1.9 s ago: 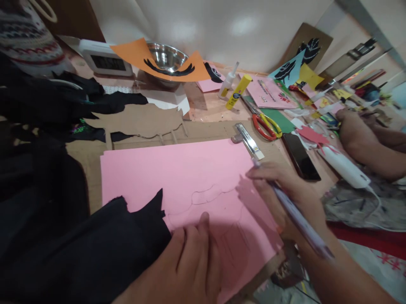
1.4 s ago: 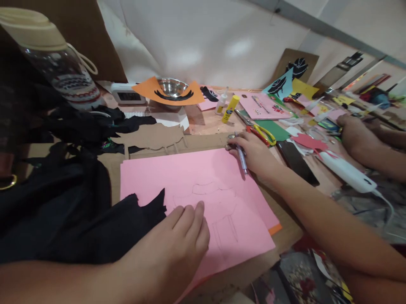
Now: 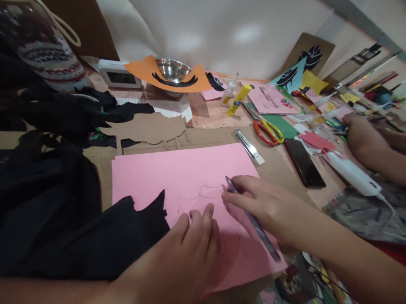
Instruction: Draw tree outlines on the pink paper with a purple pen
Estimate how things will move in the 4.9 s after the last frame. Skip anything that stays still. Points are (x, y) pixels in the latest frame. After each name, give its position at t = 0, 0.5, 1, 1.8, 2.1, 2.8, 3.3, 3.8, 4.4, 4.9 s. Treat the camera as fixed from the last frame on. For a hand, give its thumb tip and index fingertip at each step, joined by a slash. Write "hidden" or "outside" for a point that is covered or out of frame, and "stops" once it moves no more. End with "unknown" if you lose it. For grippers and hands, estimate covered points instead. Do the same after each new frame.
purple pen: (252, 219) (246, 223) (249, 218) (262, 211) (286, 189) (299, 201) (281, 235) (259, 248) (261, 236) (262, 236)
left hand: (210, 241)/(235, 216) (213, 252)/(215, 223) (212, 253)/(208, 226) (212, 252)/(211, 225) (212, 239)/(209, 229) (225, 239)/(217, 242) (237, 258)/(221, 257) (238, 281)/(222, 285) (235, 261)/(230, 275) (235, 263)/(233, 276)
right hand: (237, 200)/(226, 208) (230, 204)/(225, 212) (235, 199)/(226, 208) (250, 187)/(232, 192) (255, 174)/(241, 167) (262, 179)/(261, 208) (223, 243)/(241, 241) (315, 187)/(314, 217) (315, 194)/(314, 213) (311, 184)/(315, 215)

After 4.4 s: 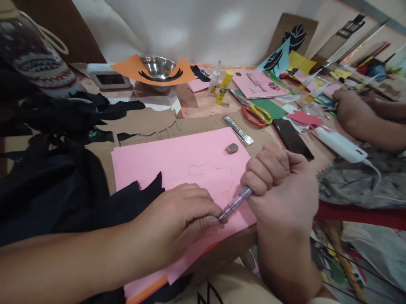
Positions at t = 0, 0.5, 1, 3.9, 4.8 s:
purple pen: (244, 195) (245, 195) (290, 192) (217, 204) (222, 147)
left hand: (223, 216)/(222, 230) (224, 218)/(225, 230) (207, 228)/(210, 229) (200, 226)/(200, 209) (206, 225)/(202, 199)
right hand: (279, 148)/(288, 171) (277, 141)/(288, 172) (293, 178)/(246, 188) (215, 179)/(204, 185) (194, 171)/(209, 161)

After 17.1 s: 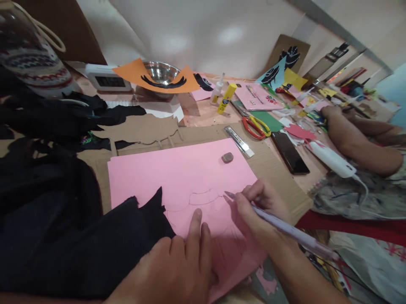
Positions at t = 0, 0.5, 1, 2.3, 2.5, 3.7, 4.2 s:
purple pen: (280, 225) (272, 180) (260, 175) (221, 163) (221, 162) (224, 159) (226, 159)
left hand: (198, 250)/(205, 226) (203, 258)/(203, 222) (211, 244)/(201, 215) (210, 224)/(196, 204) stops
right hand: (233, 194)/(247, 207) (222, 182)/(239, 180) (205, 176)/(219, 175) (183, 168)/(201, 169) (182, 168)/(201, 168) (188, 166)/(204, 168) (190, 166)/(205, 168)

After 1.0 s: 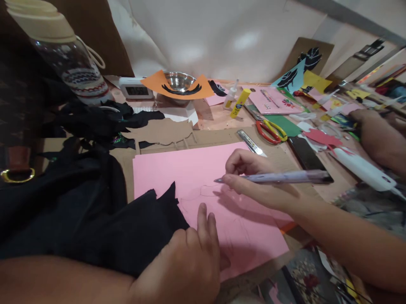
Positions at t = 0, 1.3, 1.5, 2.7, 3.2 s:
purple pen: (273, 178) (233, 165) (233, 164) (236, 162) (238, 161)
left hand: (220, 245)/(212, 215) (221, 224)/(207, 203) stops
right hand: (217, 176)/(231, 176) (196, 168)/(213, 170) (195, 168)/(213, 170) (200, 167)/(216, 169) (203, 167)/(217, 169)

